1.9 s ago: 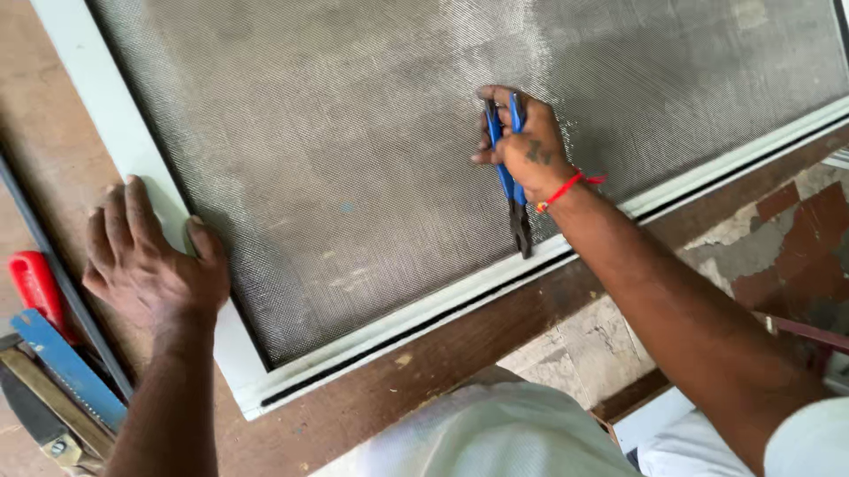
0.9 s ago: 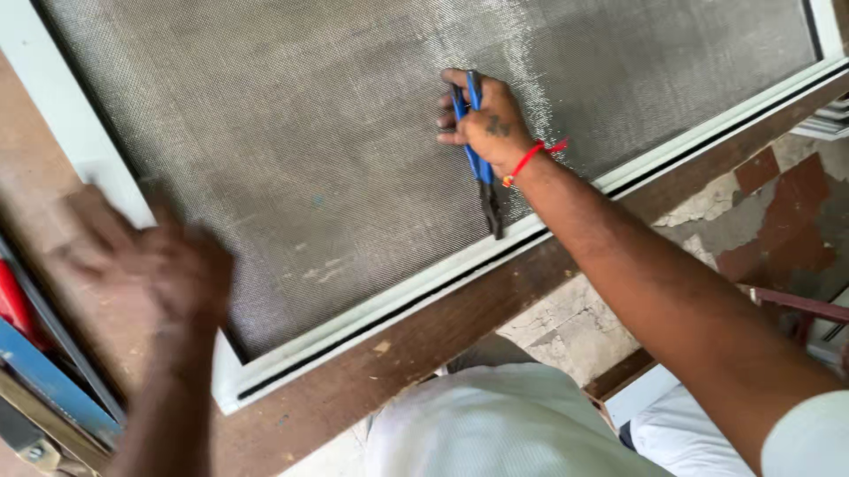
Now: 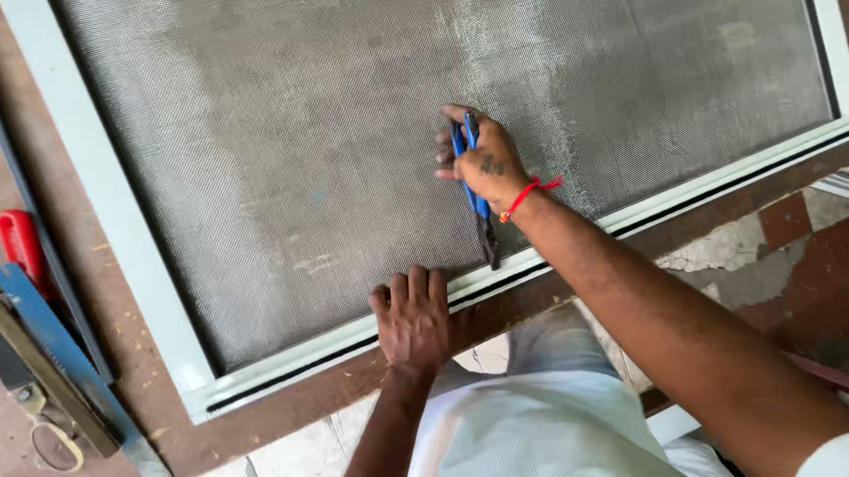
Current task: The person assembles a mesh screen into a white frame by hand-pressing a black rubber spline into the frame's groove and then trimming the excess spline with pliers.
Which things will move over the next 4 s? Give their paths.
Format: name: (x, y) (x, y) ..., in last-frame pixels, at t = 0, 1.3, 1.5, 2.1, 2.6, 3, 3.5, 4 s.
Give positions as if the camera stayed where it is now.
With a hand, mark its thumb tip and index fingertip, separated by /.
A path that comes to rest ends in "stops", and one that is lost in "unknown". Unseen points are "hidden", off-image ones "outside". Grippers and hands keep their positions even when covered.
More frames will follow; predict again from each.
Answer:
blue-handled pliers: (478, 199) (465, 198) (461, 200) (454, 203) (466, 200) (507, 185) (498, 191) (500, 194)
left hand: (466, 303)/(434, 284) (457, 302)/(430, 283) (459, 306)/(431, 285) (458, 303)/(432, 287) (459, 306)/(431, 287) (458, 308)/(429, 288) (461, 304)/(428, 288) (449, 301)/(424, 290)
right hand: (455, 166)/(441, 110) (442, 168)/(434, 111) (443, 166)/(433, 111) (432, 169)/(421, 116) (456, 171)/(453, 105) (498, 152)/(488, 90) (482, 152)/(468, 105) (486, 155)/(470, 107)

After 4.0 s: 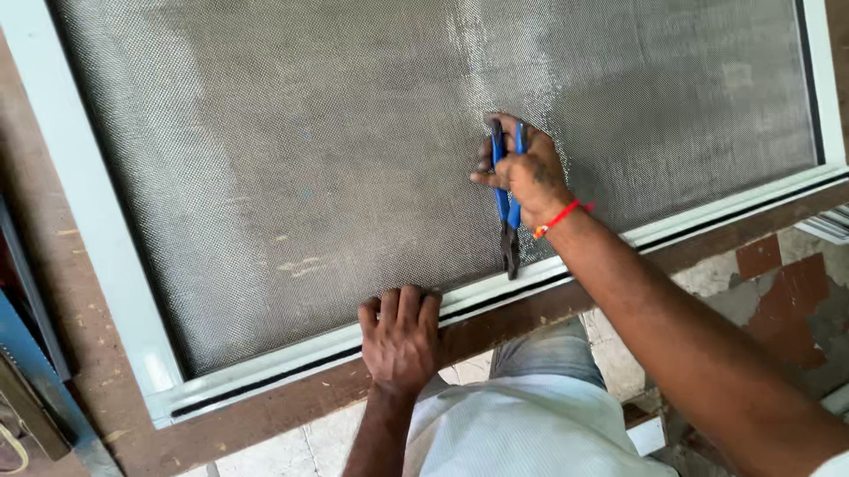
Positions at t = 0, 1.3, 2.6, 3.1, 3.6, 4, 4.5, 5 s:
blue-handled pliers: (508, 205) (513, 200) (483, 204) (489, 196) (493, 197) (482, 203) (480, 206) (475, 205)
left hand: (453, 310)/(428, 297) (451, 324)/(427, 299) (468, 306)/(458, 278) (471, 310)/(457, 278) (454, 313)/(438, 284) (460, 311)/(446, 278) (460, 311)/(445, 279) (456, 312)/(440, 283)
right hand: (498, 166)/(484, 116) (501, 163)/(488, 114) (467, 163)/(451, 119) (479, 148)/(465, 115) (483, 166)/(470, 109) (468, 170)/(451, 115) (463, 162)/(449, 124) (461, 168)/(447, 120)

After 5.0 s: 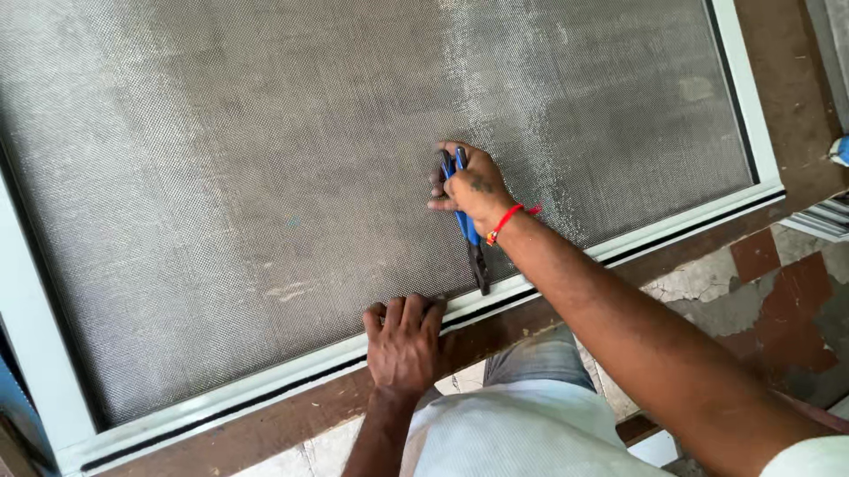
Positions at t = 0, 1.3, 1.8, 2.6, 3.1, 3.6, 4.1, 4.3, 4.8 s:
blue-handled pliers: (467, 225) (474, 222) (490, 209) (494, 215) (496, 219) (501, 218) (506, 218) (495, 208) (485, 202)
left hand: (453, 330)/(437, 302) (457, 330)/(440, 300) (453, 330)/(437, 299) (453, 330)/(434, 300) (452, 330)/(433, 303) (451, 334)/(432, 305) (527, 168)/(467, 131) (500, 139)/(489, 123) (488, 132)/(492, 129)
right hand: (450, 191)/(435, 147) (460, 188)/(448, 140) (476, 172)/(462, 126) (481, 179)/(464, 138) (482, 184)/(466, 139) (476, 173)/(474, 140) (495, 198)/(488, 175) (531, 210)/(527, 176) (560, 202)/(567, 171)

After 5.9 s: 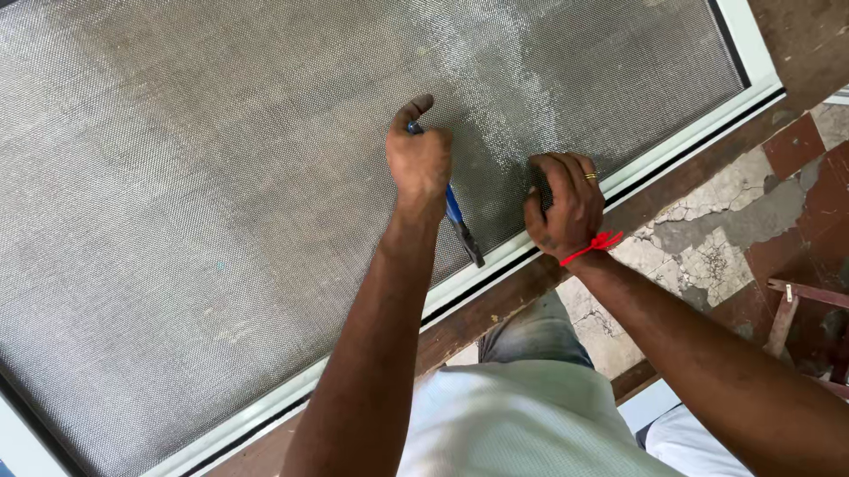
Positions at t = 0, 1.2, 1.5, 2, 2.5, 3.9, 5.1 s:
blue-handled pliers: (450, 201) (447, 210) (456, 208) (474, 196) (467, 198) (445, 170) (585, 216)
left hand: (442, 138)/(425, 103) (436, 143)/(419, 101) (440, 142)/(415, 97) (466, 128)/(460, 99) (452, 129)/(455, 116) (424, 116)/(420, 77) (494, 329)/(458, 300)
right hand: (537, 188)/(536, 157) (527, 194)/(530, 165) (527, 193)/(528, 163) (526, 193)/(525, 165) (526, 190)/(524, 164) (525, 187)/(523, 160) (584, 216)/(624, 135)

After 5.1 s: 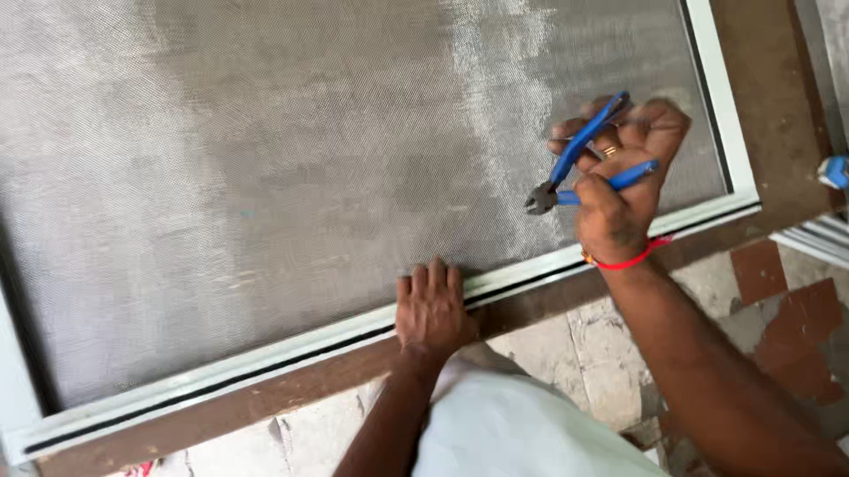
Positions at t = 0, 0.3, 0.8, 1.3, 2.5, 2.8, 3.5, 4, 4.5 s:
blue-handled pliers: (580, 172) (541, 187) (515, 189) (504, 195) (507, 197) (498, 198) (500, 192) (509, 192) (515, 197)
left hand: (476, 304)/(448, 270) (488, 298)/(445, 281) (495, 297)/(448, 279) (496, 297)/(450, 284) (477, 309)/(434, 290) (482, 307)/(434, 292) (478, 309)/(435, 290) (482, 304)/(431, 288) (472, 310)/(431, 283)
right hand: (579, 173)/(620, 106) (537, 170)/(532, 117) (503, 165)/(493, 123) (490, 162)/(483, 108) (491, 152)/(489, 107) (484, 147)/(470, 120) (494, 153)/(482, 113) (498, 148)/(479, 115) (502, 154)/(485, 116)

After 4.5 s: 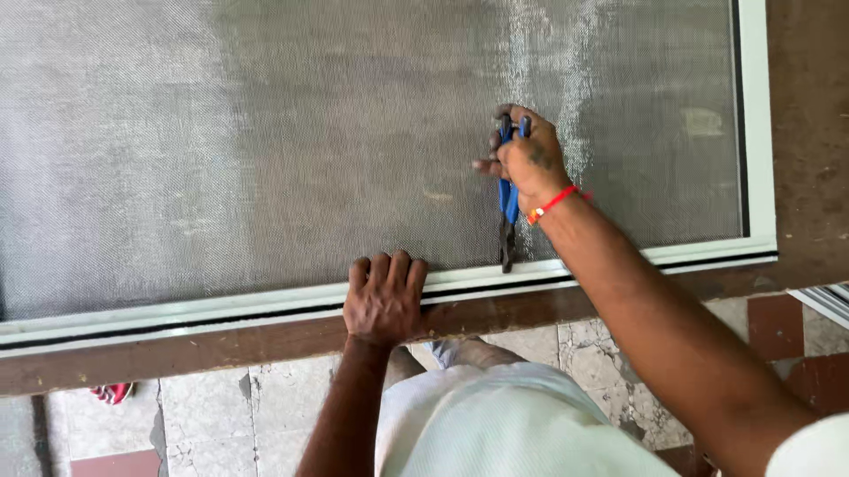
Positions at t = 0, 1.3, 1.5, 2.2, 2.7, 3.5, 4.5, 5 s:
blue-handled pliers: (509, 199) (532, 190) (542, 190) (539, 197) (532, 193) (542, 194) (540, 195) (548, 193)
left hand: (448, 302)/(412, 269) (444, 303)/(405, 275) (446, 301)/(404, 278) (444, 301)/(405, 271) (443, 302)/(401, 279) (441, 302)/(397, 278) (437, 307)/(392, 285) (436, 305)/(390, 284)
right hand: (502, 153)/(492, 113) (525, 146)/(512, 109) (539, 147)/(524, 108) (535, 152)/(523, 108) (522, 151)/(515, 108) (538, 159)/(534, 107) (540, 165)/(529, 115) (544, 162)/(541, 104)

